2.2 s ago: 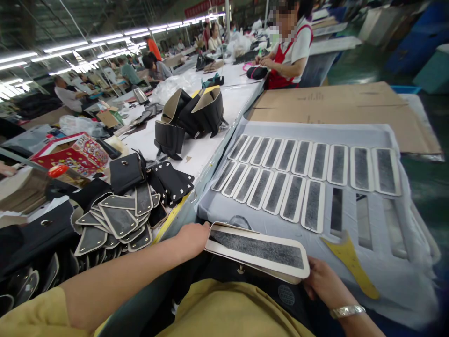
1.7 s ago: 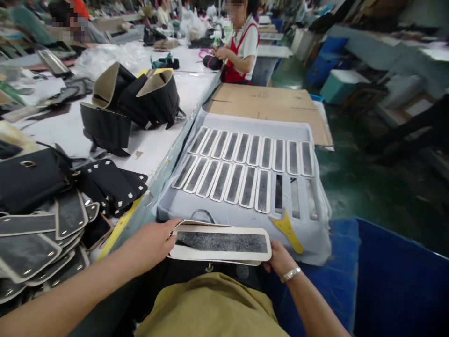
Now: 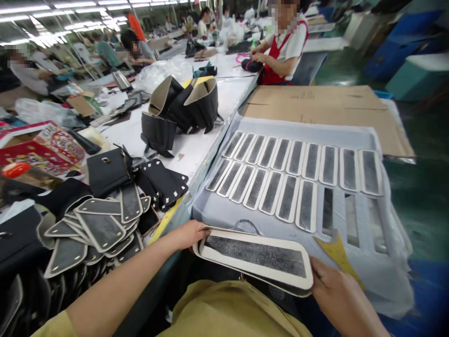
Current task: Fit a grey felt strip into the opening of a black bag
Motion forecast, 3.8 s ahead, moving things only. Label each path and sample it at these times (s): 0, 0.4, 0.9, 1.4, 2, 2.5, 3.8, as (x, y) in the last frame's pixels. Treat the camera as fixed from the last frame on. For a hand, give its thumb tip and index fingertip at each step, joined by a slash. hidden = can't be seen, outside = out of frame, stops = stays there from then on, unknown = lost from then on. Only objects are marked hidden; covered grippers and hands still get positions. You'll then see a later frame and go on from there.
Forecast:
grey felt strip with cream border: (255, 255) (251, 253) (252, 257) (244, 262) (246, 268) (253, 273) (248, 269)
black bag with metal clasp: (248, 278) (246, 283) (248, 289) (247, 302) (253, 307) (250, 303) (245, 294)
left hand: (211, 232)/(209, 239) (206, 237)/(199, 243) (204, 244)/(198, 239) (306, 318)/(314, 269) (297, 328)/(300, 284) (241, 264)/(247, 248) (255, 243)/(248, 244)
right hand: (304, 266)/(290, 255) (301, 270)/(288, 254) (306, 282)/(290, 268) (304, 277)/(293, 269) (305, 278)/(289, 256) (303, 278)/(287, 250) (275, 271)/(265, 253)

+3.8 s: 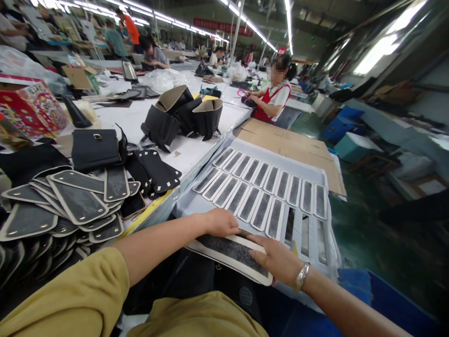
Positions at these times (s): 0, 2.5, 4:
grey felt strip with cream border: (230, 253) (224, 243) (232, 244)
black bag with metal clasp: (224, 273) (215, 260) (222, 269)
left hand: (239, 232)/(232, 234) (264, 295)/(262, 289) (187, 220)/(192, 214)
right hand: (253, 251)/(245, 240) (254, 256)/(246, 241) (209, 250)/(199, 233)

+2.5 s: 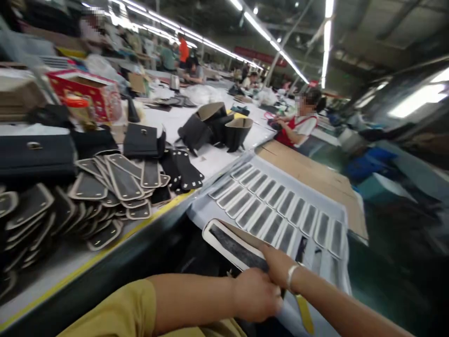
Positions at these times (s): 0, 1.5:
grey felt strip with cream border: (240, 253) (249, 255)
black bag with metal clasp: (229, 268) (237, 277)
left hand: (276, 317)/(274, 310) (211, 221)/(214, 217)
right hand: (269, 274)/(262, 258) (226, 255)/(219, 236)

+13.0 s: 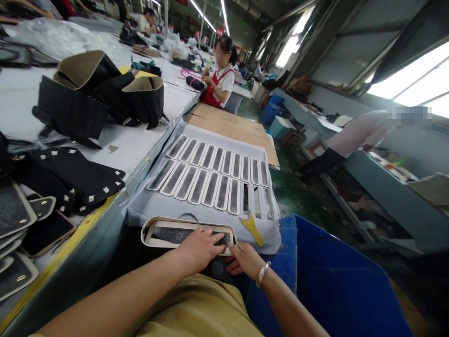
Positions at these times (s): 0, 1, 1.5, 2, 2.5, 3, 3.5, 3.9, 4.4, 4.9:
grey felt strip with cream border: (189, 237) (189, 237) (190, 237) (190, 237) (188, 237) (198, 241) (197, 238) stops
left hand: (215, 254)/(224, 250) (216, 255)/(225, 250) (215, 253)/(225, 249) (217, 253)/(225, 250) (217, 253)/(224, 249) (220, 271)/(231, 243) (148, 228)/(145, 241) (146, 229)/(148, 239) (152, 226)/(156, 220) (154, 231)/(153, 234)
right hand: (229, 243)/(227, 252) (234, 242)/(234, 252) (234, 248)/(233, 253) (235, 236)/(230, 239) (232, 237)/(232, 242) (226, 239)/(235, 242) stops

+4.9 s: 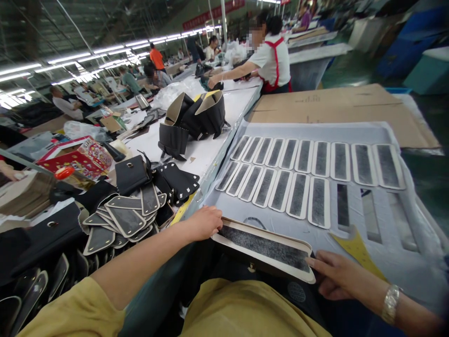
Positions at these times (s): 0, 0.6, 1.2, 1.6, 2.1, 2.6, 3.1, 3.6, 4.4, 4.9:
left hand: (218, 230)/(217, 232) (218, 232)/(216, 232) (217, 238)/(219, 241) (212, 241)/(225, 243) (205, 219)/(209, 215) (214, 226)/(208, 239) (215, 225)/(213, 240) (214, 226)/(217, 235) (214, 228)/(217, 237) (214, 223)/(214, 233)

